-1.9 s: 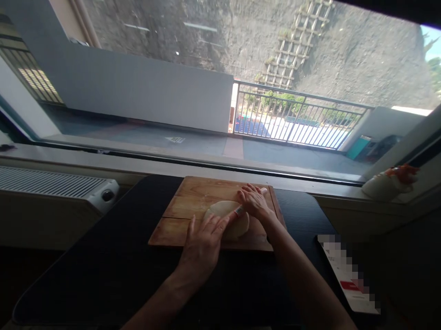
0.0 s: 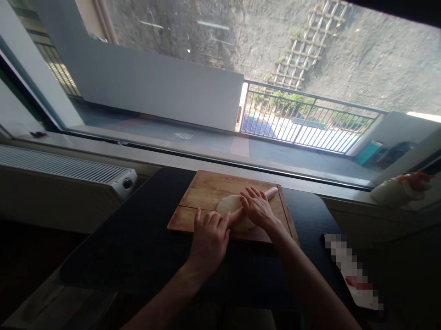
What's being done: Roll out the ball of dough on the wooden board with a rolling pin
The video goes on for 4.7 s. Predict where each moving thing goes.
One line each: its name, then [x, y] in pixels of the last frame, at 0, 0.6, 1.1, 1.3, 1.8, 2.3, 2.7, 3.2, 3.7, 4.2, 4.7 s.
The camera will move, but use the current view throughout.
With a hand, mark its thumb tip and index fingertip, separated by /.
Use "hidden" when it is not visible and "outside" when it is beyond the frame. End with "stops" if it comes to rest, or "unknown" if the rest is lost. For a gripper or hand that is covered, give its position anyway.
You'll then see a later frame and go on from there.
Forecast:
wooden rolling pin: [241, 213] [240, 212] [240, 205] [242, 204] [244, 210] [246, 220] [240, 209] [228, 202] [229, 205] [231, 202] [230, 207]
left hand: [227, 231]/[233, 216] [226, 230]/[231, 216] [221, 212]/[223, 206] [219, 204]/[220, 194] [222, 203]/[224, 201] [225, 224]/[228, 208] [220, 213]/[222, 203] [215, 195]/[217, 193] [224, 209]/[225, 194] [221, 207]/[224, 193] [220, 210]/[223, 195]
right hand: [245, 200]/[242, 196] [240, 203]/[236, 199] [264, 192]/[261, 192] [260, 191]/[258, 196] [256, 216]/[255, 202] [258, 230]/[258, 212] [253, 212]/[251, 200] [247, 207]/[244, 196] [248, 215]/[247, 204] [249, 214]/[250, 202] [246, 229]/[248, 209]

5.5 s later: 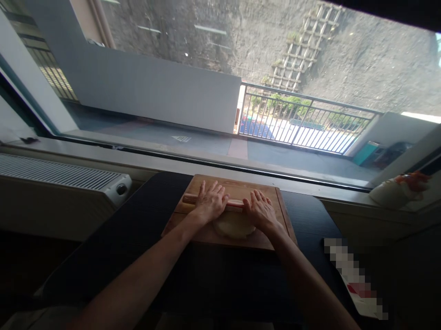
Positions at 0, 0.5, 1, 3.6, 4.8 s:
wooden rolling pin: [228, 203] [217, 211] [218, 229] [228, 240] [227, 234]
round piece of dough: [235, 220] [235, 220] [232, 220] [227, 219] [225, 217]
left hand: [229, 198]/[228, 191] [202, 226]/[207, 208] [200, 256]/[206, 234] [216, 291]/[221, 250] [214, 271]/[221, 238]
right hand: [246, 204]/[252, 196] [235, 190]/[238, 186] [231, 194]/[232, 187] [224, 197]/[229, 189] [239, 205]/[241, 194]

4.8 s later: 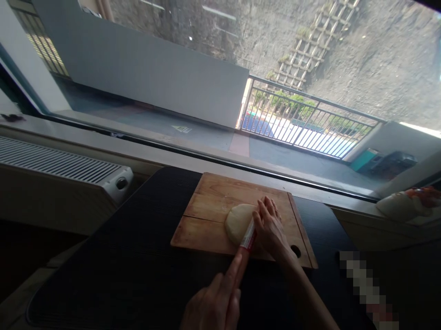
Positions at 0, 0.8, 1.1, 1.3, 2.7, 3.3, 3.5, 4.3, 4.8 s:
wooden rolling pin: [247, 244] [240, 241] [249, 240] [255, 239] [267, 224] [264, 223] [270, 218] [269, 219] [267, 215]
round piece of dough: [245, 225] [248, 227] [247, 227] [248, 226] [249, 230] [252, 227] [249, 227] [255, 227] [256, 227]
left hand: [238, 290]/[247, 252] [236, 283]/[240, 248] [254, 290]/[253, 251] [262, 298]/[262, 256] [254, 199]/[251, 195] [249, 206]/[246, 196] [261, 193]/[257, 191] [249, 213]/[246, 204] [246, 214]/[244, 203]
right hand: [256, 210]/[257, 198] [238, 197]/[238, 189] [241, 200]/[241, 189] [252, 200]/[254, 188] [276, 235]/[271, 218] [294, 246]/[286, 231] [295, 237]/[286, 228] [296, 229]/[290, 219] [289, 219]/[283, 212]

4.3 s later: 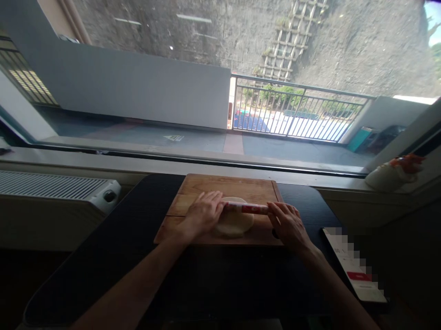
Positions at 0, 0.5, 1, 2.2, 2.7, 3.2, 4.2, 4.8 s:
wooden rolling pin: [245, 208] [244, 205] [240, 208] [238, 198] [232, 199] [222, 199] [236, 201] [235, 198]
left hand: [224, 205]/[224, 197] [222, 207]/[221, 197] [224, 209]/[223, 198] [249, 209]/[253, 199] [244, 208]/[247, 198] [231, 206]/[237, 198] [252, 191]/[251, 185] [247, 184]/[246, 177]
right hand: [271, 213]/[267, 204] [264, 204]/[261, 200] [264, 202]/[260, 199] [292, 222]/[289, 209] [304, 225]/[300, 211] [311, 239]/[306, 223] [250, 251]/[240, 232] [245, 239]/[233, 218]

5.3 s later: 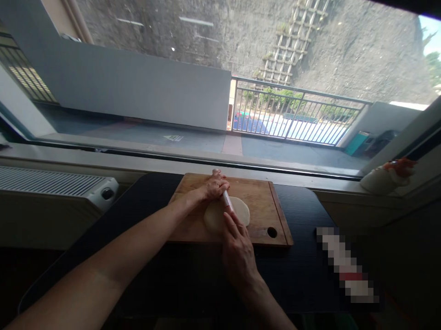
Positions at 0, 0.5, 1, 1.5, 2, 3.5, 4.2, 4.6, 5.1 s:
wooden rolling pin: [227, 199] [225, 200] [224, 202] [230, 202] [238, 200] [222, 206] [217, 228] [219, 237] [211, 233]
right hand: [232, 237]/[223, 216] [227, 242]/[218, 217] [225, 265]/[212, 236] [285, 258]/[279, 240] [309, 247]/[306, 230] [247, 210]/[244, 202] [232, 193]/[232, 189] [230, 192]/[233, 185] [205, 186]/[207, 180]

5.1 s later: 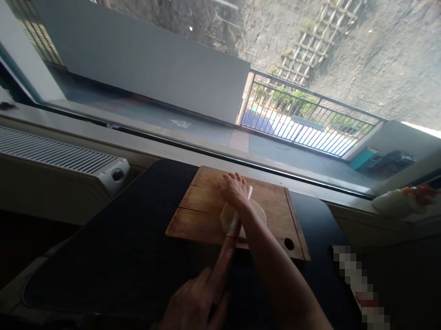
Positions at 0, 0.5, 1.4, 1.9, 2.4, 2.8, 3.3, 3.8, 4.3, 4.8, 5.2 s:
wooden rolling pin: [232, 237] [243, 244] [249, 241] [248, 237] [250, 238] [254, 240] [247, 223] [250, 224] [259, 214] [258, 206] [256, 223]
left hand: [221, 295]/[231, 253] [234, 313]/[243, 265] [248, 323]/[262, 277] [245, 326]/[262, 279] [251, 328]/[271, 287] outside/[254, 294] [194, 232]/[199, 218] [233, 202]/[237, 195] [251, 197]/[247, 189] [250, 182]/[245, 177] [241, 231]/[242, 210]
right hand: [224, 184]/[225, 176] [240, 196]/[240, 188] [240, 195]/[237, 187] [231, 195]/[229, 186] [234, 195]/[231, 182] [231, 196]/[229, 182] [227, 202]/[223, 189] [257, 236]/[247, 215] [274, 220]/[272, 209] [273, 198]/[271, 192] [270, 223]/[267, 207]

